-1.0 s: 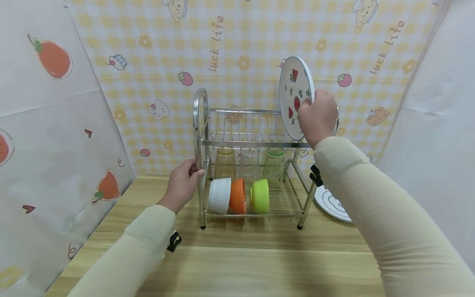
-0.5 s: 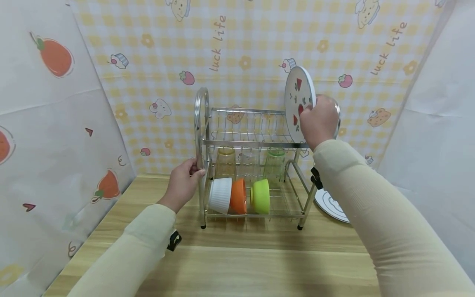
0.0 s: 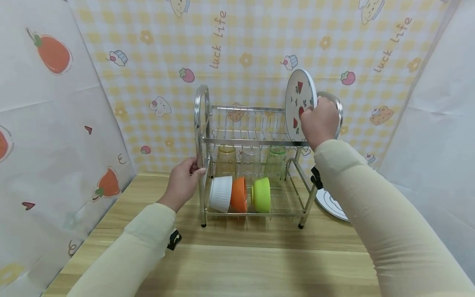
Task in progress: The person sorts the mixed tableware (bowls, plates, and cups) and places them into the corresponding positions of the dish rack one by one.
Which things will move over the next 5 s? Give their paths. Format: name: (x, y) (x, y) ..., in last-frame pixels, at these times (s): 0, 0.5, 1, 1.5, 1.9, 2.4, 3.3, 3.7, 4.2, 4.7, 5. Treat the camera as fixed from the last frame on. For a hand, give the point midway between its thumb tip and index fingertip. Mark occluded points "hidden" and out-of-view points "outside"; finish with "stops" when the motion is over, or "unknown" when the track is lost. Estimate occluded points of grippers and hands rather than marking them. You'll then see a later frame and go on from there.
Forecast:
left hand: (200, 167) (201, 167) (201, 167) (201, 167) (201, 168) (201, 167) (200, 167) (197, 171) (196, 181) (198, 193) (202, 203)
right hand: (308, 106) (308, 106) (309, 105) (312, 105) (314, 106) (318, 107) (316, 116) (316, 129) (323, 150) (331, 168) (337, 175)

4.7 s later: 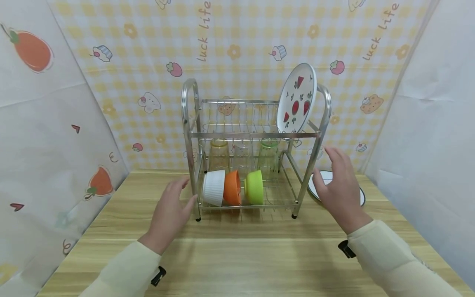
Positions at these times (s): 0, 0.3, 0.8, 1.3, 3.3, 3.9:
white blue-rimmed plate with Chinese characters: (324, 183) (324, 183) (324, 183) (324, 183) (339, 188) (339, 188)
left hand: (189, 189) (194, 198) (202, 206) (210, 212) (224, 222) (226, 224)
right hand: (320, 159) (325, 166) (339, 173) (354, 181) (355, 208) (353, 211)

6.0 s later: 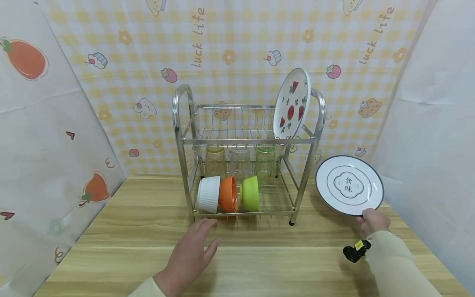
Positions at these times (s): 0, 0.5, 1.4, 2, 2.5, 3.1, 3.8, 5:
white blue-rimmed plate with Chinese characters: (349, 186) (356, 179) (356, 172) (336, 180) (304, 191) (276, 198) (254, 203) (245, 200)
right hand: (367, 216) (376, 211) (370, 198) (360, 202) (336, 201) (310, 203) (289, 206) (274, 205)

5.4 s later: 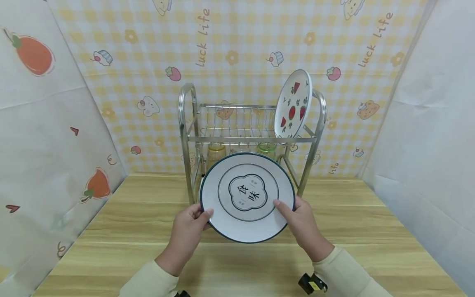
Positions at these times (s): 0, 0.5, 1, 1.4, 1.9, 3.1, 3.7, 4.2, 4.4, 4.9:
white blue-rimmed plate with Chinese characters: (248, 196) (250, 192) (252, 189) (256, 182) (262, 164) (275, 102) (281, 83) (279, 76) (278, 79) (275, 88)
left hand: (210, 211) (213, 209) (214, 207) (213, 204) (196, 194) (184, 178) (188, 174) stops
right hand: (271, 201) (274, 197) (277, 190) (281, 184) (289, 165) (301, 104) (307, 82) (303, 76) (300, 77) (292, 83)

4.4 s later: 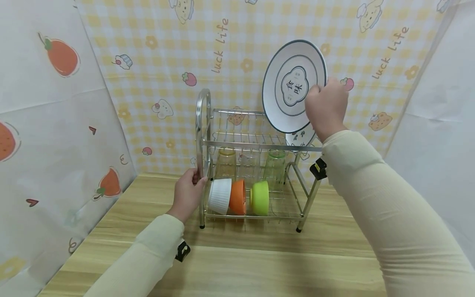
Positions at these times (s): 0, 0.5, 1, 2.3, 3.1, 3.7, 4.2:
white blue-rimmed plate with Chinese characters: (295, 86) (291, 95) (288, 104) (286, 110) stops
right hand: (317, 84) (308, 91) (302, 104) (296, 109) (292, 112) stops

